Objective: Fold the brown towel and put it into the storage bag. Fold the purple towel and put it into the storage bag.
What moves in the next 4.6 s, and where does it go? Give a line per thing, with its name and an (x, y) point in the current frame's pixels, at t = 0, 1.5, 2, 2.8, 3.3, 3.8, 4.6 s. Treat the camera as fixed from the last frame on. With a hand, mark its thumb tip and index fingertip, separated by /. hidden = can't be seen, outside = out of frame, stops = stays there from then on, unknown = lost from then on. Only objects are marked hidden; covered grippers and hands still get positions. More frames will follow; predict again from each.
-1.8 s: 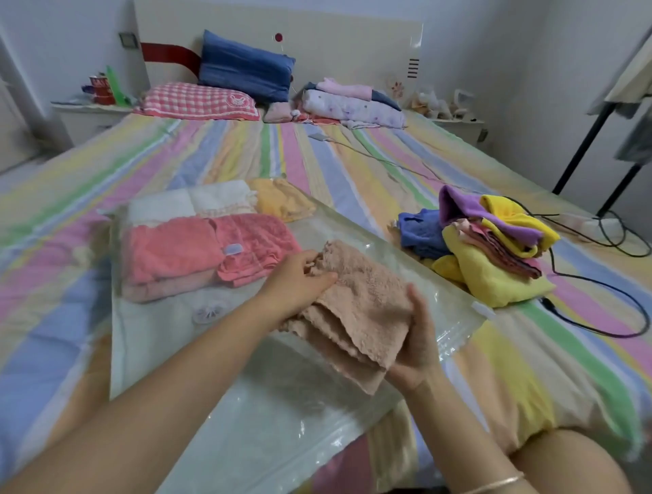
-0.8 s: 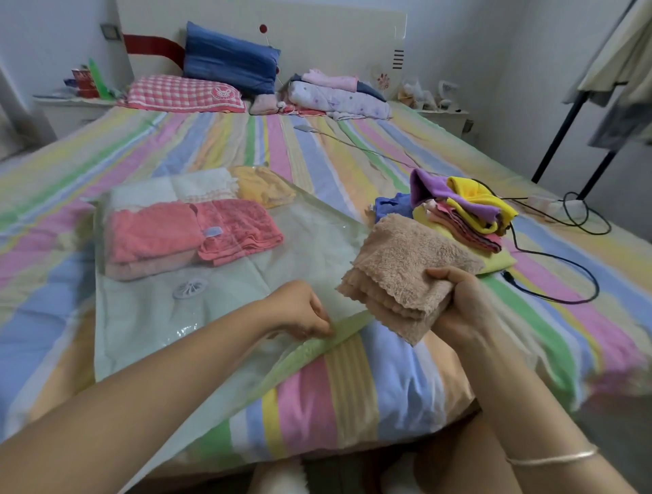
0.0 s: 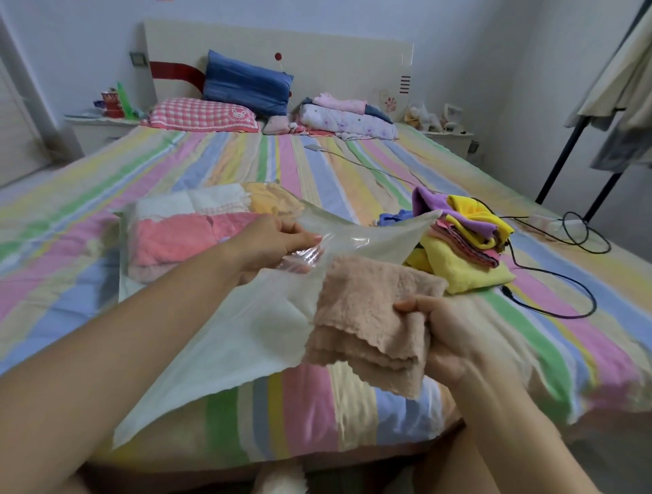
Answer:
brown towel: (372, 321) hidden hidden (244, 230) stops
purple towel: (448, 211) (448, 211) (448, 211) (448, 211) (448, 211) (448, 211) (432, 202)
clear plastic storage bag: (250, 295) (253, 282) (245, 269) (262, 297) stops
left hand: (323, 240)/(314, 248) (245, 251)/(249, 235) (232, 226)/(237, 211) (198, 237)/(199, 223) (234, 237)/(248, 234) (356, 249)/(369, 250) (368, 257)/(381, 259)

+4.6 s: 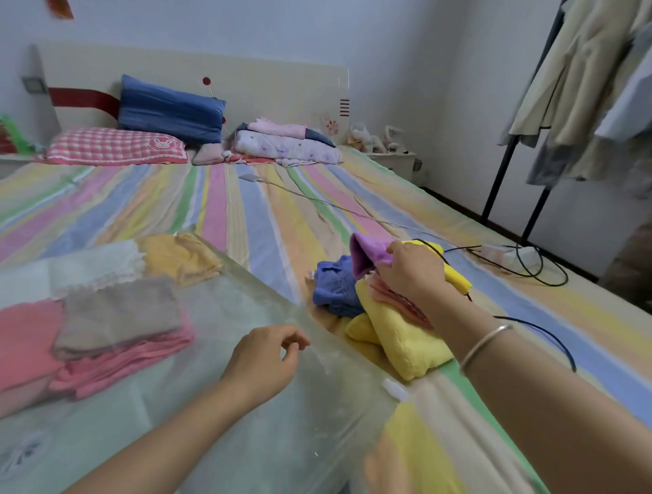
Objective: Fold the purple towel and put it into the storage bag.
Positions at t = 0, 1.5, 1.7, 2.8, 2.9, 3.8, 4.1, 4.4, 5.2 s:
purple towel: (372, 253) (160, 355) (146, 448) outside outside (218, 444) (206, 442) (211, 440) (323, 404)
left hand: (292, 343)/(310, 344) (27, 327)/(93, 336) (90, 408)/(105, 403) outside/(115, 492) outside (173, 413)/(157, 414) (158, 391)/(142, 414) (171, 393)/(150, 418) (286, 372)/(334, 394)
right hand: (381, 258)/(393, 257) (191, 266)/(170, 284) (232, 347)/(228, 350) (221, 443)/(230, 433) (225, 434)/(242, 420) (274, 406)/(311, 386) (265, 457)/(273, 442) (281, 417)/(304, 406) (279, 414)/(333, 395)

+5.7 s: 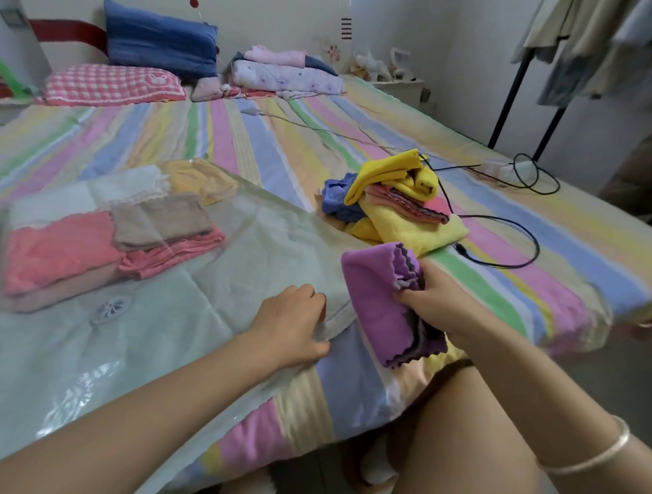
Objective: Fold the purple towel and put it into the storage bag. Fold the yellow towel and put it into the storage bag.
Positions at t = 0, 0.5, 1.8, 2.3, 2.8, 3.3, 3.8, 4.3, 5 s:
purple towel: (389, 303) (403, 303) (323, 315) (262, 227) (235, 222) (244, 209) (226, 200) (223, 204) (227, 206)
clear plastic storage bag: (168, 306) (165, 306) (163, 306) (179, 292) (198, 289) stops
left hand: (334, 341)/(321, 313) (317, 317)/(304, 321) (294, 264)/(300, 261) (236, 219)/(251, 227) (177, 216)/(185, 216) (199, 216)/(188, 192) (194, 219)/(185, 199) (195, 221)/(183, 200) (279, 219)/(282, 214)
right hand: (396, 291)/(389, 280) (406, 294)/(398, 276) (325, 306)/(326, 312) (261, 214)/(262, 207) (249, 240)/(251, 211) (244, 248)/(223, 228) (206, 217)/(204, 204) (217, 216)/(213, 201) (316, 274)/(302, 263)

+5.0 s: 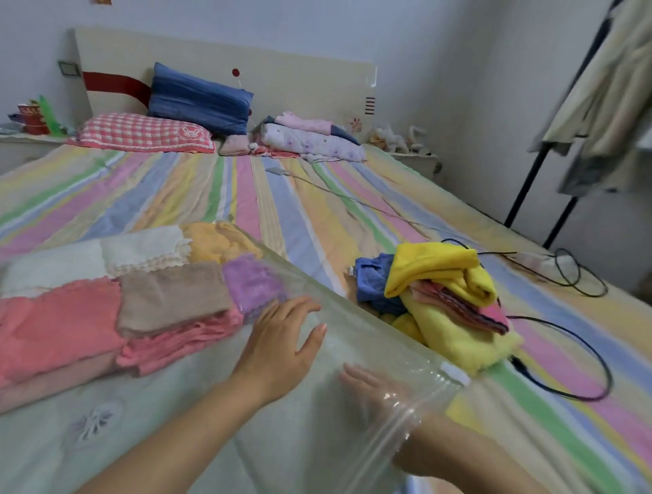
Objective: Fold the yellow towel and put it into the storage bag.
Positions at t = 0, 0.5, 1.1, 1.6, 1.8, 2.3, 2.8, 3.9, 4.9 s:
yellow towel with dark zigzag edge: (430, 262) (430, 262) (425, 259) (301, 291) (249, 344) (239, 441) (258, 447) (331, 419) (422, 428)
clear plastic storage bag: (194, 382) (194, 382) (194, 382) (194, 382) (194, 382) (194, 382) (194, 382) (194, 382) (171, 401)
left hand: (322, 324)/(320, 309) (344, 346)/(347, 332) (330, 337)/(340, 326) (282, 322)/(248, 277) (191, 318)/(228, 325) (164, 445)/(144, 454) (177, 472)/(167, 450) (325, 378)/(321, 377) (348, 449)/(347, 446)
right hand: (355, 390)/(336, 368) (459, 314)/(442, 297) (421, 270)/(421, 270) (324, 227)/(320, 232) (259, 249)/(249, 268) (278, 358)/(289, 359) (295, 403)/(313, 389) (356, 443)/(376, 364) (457, 434)/(457, 422)

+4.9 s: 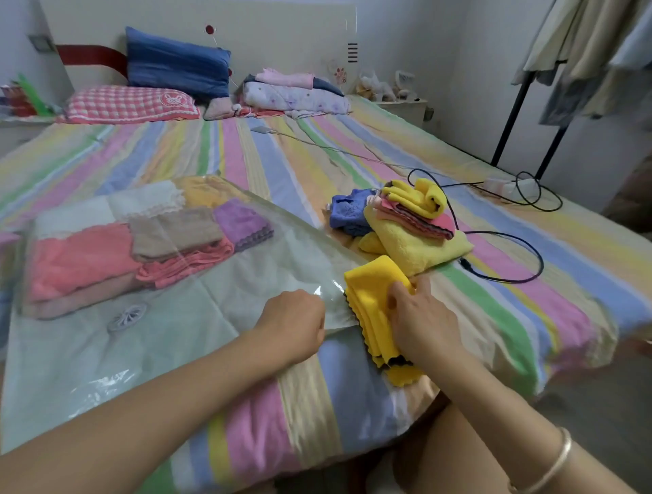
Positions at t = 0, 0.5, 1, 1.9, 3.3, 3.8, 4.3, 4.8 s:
yellow towel with dark zigzag edge: (381, 314) (385, 304) (307, 298) (241, 221) (232, 214) (244, 214) stops
clear plastic storage bag: (183, 311) (183, 308) (182, 315) (209, 293) (212, 308) stops
left hand: (314, 318)/(315, 320) (323, 329)/(309, 335) (282, 264)/(285, 270) (200, 231)/(206, 220) (173, 226)/(169, 211) (172, 228)/(177, 216) (274, 228)/(287, 225) (313, 244)/(326, 244)
right hand: (394, 301)/(395, 294) (381, 313)/(399, 301) (314, 307)/(304, 291) (240, 230)/(240, 205) (217, 207)/(203, 203) (217, 226)/(220, 213) (299, 271)/(295, 256) (431, 220)/(409, 216)

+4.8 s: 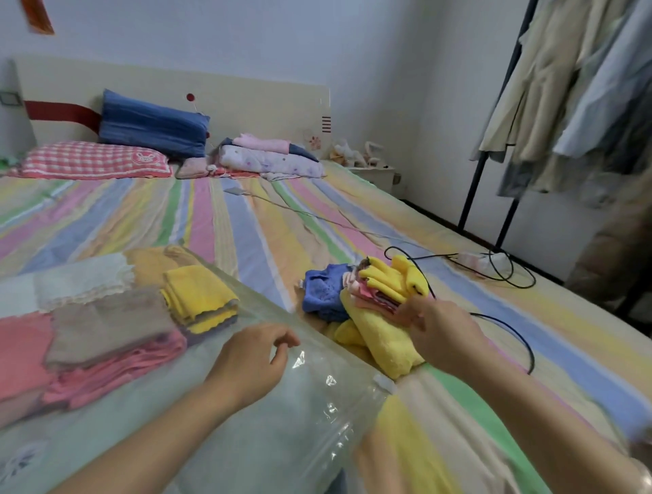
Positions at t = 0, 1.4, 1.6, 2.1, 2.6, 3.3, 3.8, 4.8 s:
yellow towel with dark zigzag edge: (395, 278) (214, 328) (176, 443) (182, 480) (189, 467) (200, 491) (316, 446) outside
left hand: (282, 345)/(298, 343) (202, 340)/(175, 272) outside/(139, 404) outside (133, 453)/(100, 465) (165, 471)/(181, 414) outside outside
right hand: (417, 319)/(391, 313) (258, 316)/(260, 307) (211, 490)/(210, 461) outside/(213, 466) (219, 428)/(246, 405) (184, 492)/(189, 441) (308, 443)/(304, 426) (216, 482)/(234, 473)

